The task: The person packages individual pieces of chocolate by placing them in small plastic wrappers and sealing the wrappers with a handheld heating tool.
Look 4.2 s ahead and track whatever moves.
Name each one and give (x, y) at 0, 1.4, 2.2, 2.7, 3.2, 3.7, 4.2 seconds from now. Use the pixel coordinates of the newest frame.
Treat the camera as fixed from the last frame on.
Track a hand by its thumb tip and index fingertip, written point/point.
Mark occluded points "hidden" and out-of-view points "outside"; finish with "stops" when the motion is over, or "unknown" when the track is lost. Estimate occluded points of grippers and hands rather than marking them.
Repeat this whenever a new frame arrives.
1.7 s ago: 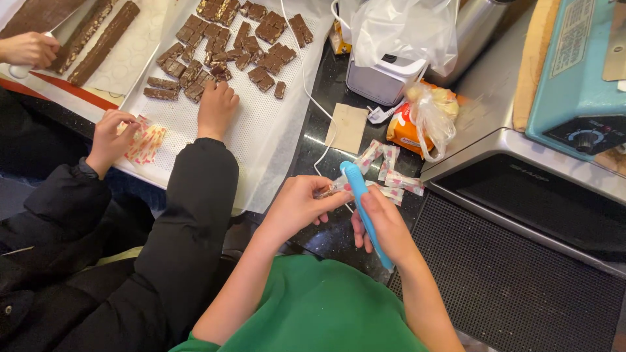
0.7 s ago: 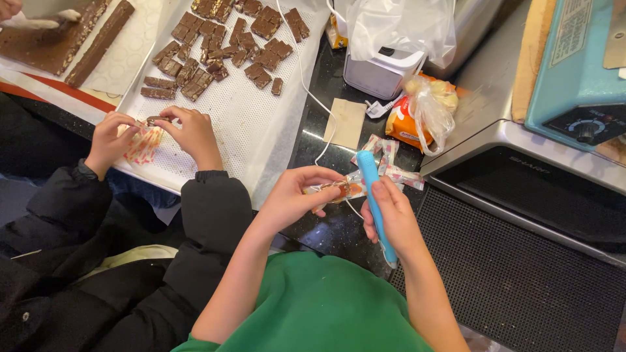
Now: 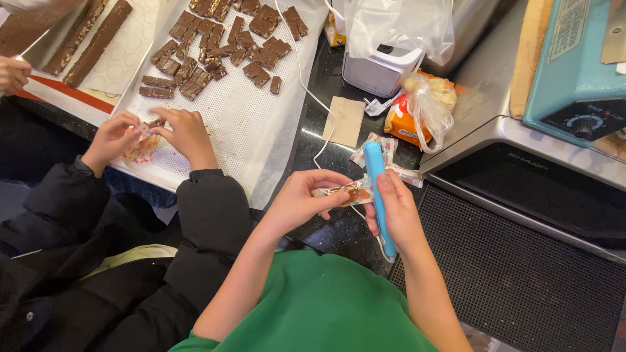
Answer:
light blue handheld heat sealer: (379, 199) (384, 197) (378, 203) (387, 208) (373, 223) (370, 227) (373, 222)
chocolate in patterned plastic wrapper: (342, 194) (346, 176) (341, 183) (318, 174) (318, 193) (380, 170) (380, 170)
chocolate in patterned plastic wrapper: hidden hidden hidden (315, 137) (315, 137) (313, 123) (300, 158)
left hand: (351, 198)/(353, 183) (328, 174)/(329, 161) (341, 190)/(337, 164) (328, 176)/(322, 149) (332, 186)/(335, 173) (318, 145)/(324, 125) (293, 152)/(298, 153)
right hand: (380, 175)/(367, 189) (388, 175)/(370, 182) (378, 178)/(361, 191) (397, 186)/(370, 196) (382, 202)/(359, 210) (375, 204)/(354, 211) (380, 199)/(360, 207)

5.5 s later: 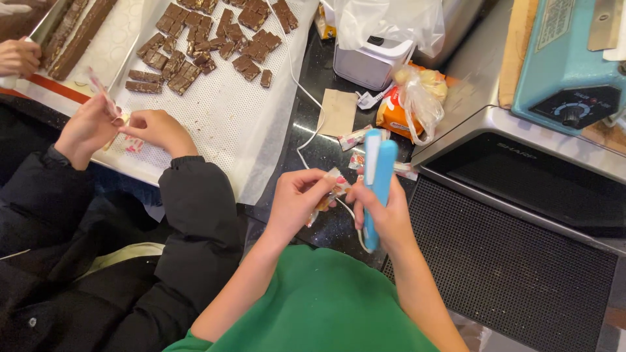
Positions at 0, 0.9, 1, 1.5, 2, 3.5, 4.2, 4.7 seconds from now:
light blue handheld heat sealer: (376, 191) (374, 202) (378, 199) (381, 197) (382, 198) (380, 198) (371, 204) (360, 206)
chocolate in patterned plastic wrapper: (327, 196) (334, 185) (338, 183) (342, 180) (345, 179) (345, 177) (333, 184) (317, 190)
left hand: (335, 180)/(339, 185) (333, 192)/(331, 168) (330, 187)/(326, 164) (321, 181)/(318, 167) (311, 174)/(320, 163) (318, 180)/(324, 167) (316, 186)/(313, 173) (306, 194)/(302, 177)
right hand: (354, 185)/(358, 173) (374, 175)/(358, 188) (381, 171)/(362, 184) (386, 168)/(370, 182) (390, 168)/(373, 184) (386, 167)/(369, 185) (375, 175)/(356, 194) (358, 177)/(350, 195)

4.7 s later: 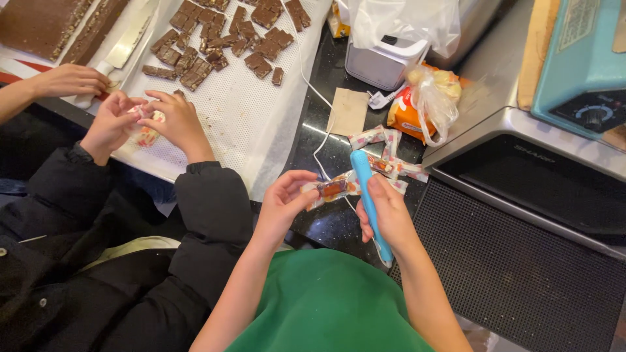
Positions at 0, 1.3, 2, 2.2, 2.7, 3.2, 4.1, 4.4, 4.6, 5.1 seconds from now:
light blue handheld heat sealer: (372, 206) (368, 222) (373, 224) (376, 224) (374, 212) (401, 168) (389, 174) (386, 177) (383, 183) (379, 176)
chocolate in patterned plastic wrapper: (332, 189) (277, 182) (361, 141) (353, 109) stops
chocolate in patterned plastic wrapper: hidden (302, 157) (302, 157) (311, 169) (321, 169) (345, 180) (350, 192) (351, 201) (350, 209) (345, 201)
left hand: (317, 192)/(314, 176) (282, 187)/(278, 163) (340, 151)/(341, 135) (303, 166)/(317, 149) (323, 181)/(324, 164) (349, 193)/(348, 183) (359, 202)/(361, 190) (360, 210)/(360, 177) (362, 213)/(360, 180) (359, 201)/(360, 174)
right hand: (371, 177)/(362, 195) (357, 202)/(358, 211) (366, 207)/(365, 210) (371, 206)/(368, 210) (375, 193)/(365, 198) (369, 179)/(389, 150) (364, 191)/(375, 163) (365, 200)/(372, 169) (367, 212)/(368, 179) (360, 199)/(364, 168)

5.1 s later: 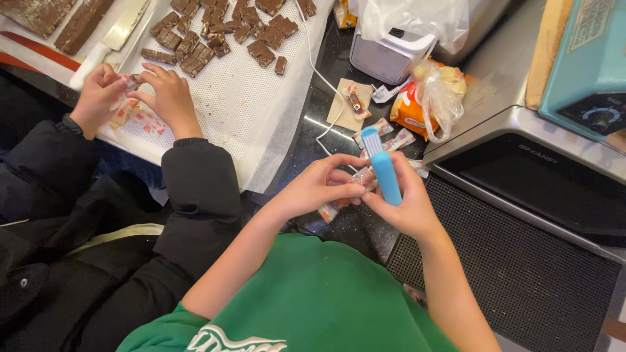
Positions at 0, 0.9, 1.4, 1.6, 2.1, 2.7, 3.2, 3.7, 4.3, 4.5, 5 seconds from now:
light blue handheld heat sealer: (382, 170) (372, 160) (361, 184) (360, 192) (367, 191) (372, 189) (387, 180) (382, 181) (385, 181) (387, 181) (374, 182)
chocolate in patterned plastic wrapper: (348, 194) (320, 179) (319, 183) (324, 189) (331, 178) (337, 180) (357, 174) (352, 167) (356, 160) (357, 160) (342, 162)
left hand: (362, 194)/(363, 167) (329, 166)/(335, 155) (324, 168)/(316, 145) (334, 177)/(324, 154) (337, 184)/(325, 151) (345, 189)/(333, 155) (337, 180)/(329, 156) (329, 168)/(322, 150) (347, 179)/(324, 140) (350, 188)/(323, 142) (353, 191)/(315, 140)
right hand: (362, 192)/(368, 161) (343, 170)/(358, 142) (361, 164)/(342, 163) (355, 174)/(340, 179) (362, 170)/(348, 174) (370, 165)/(355, 173) (391, 156)/(374, 160) (391, 152)/(370, 167) (402, 156)/(359, 185) (402, 151)/(367, 172) (387, 160)/(363, 177)

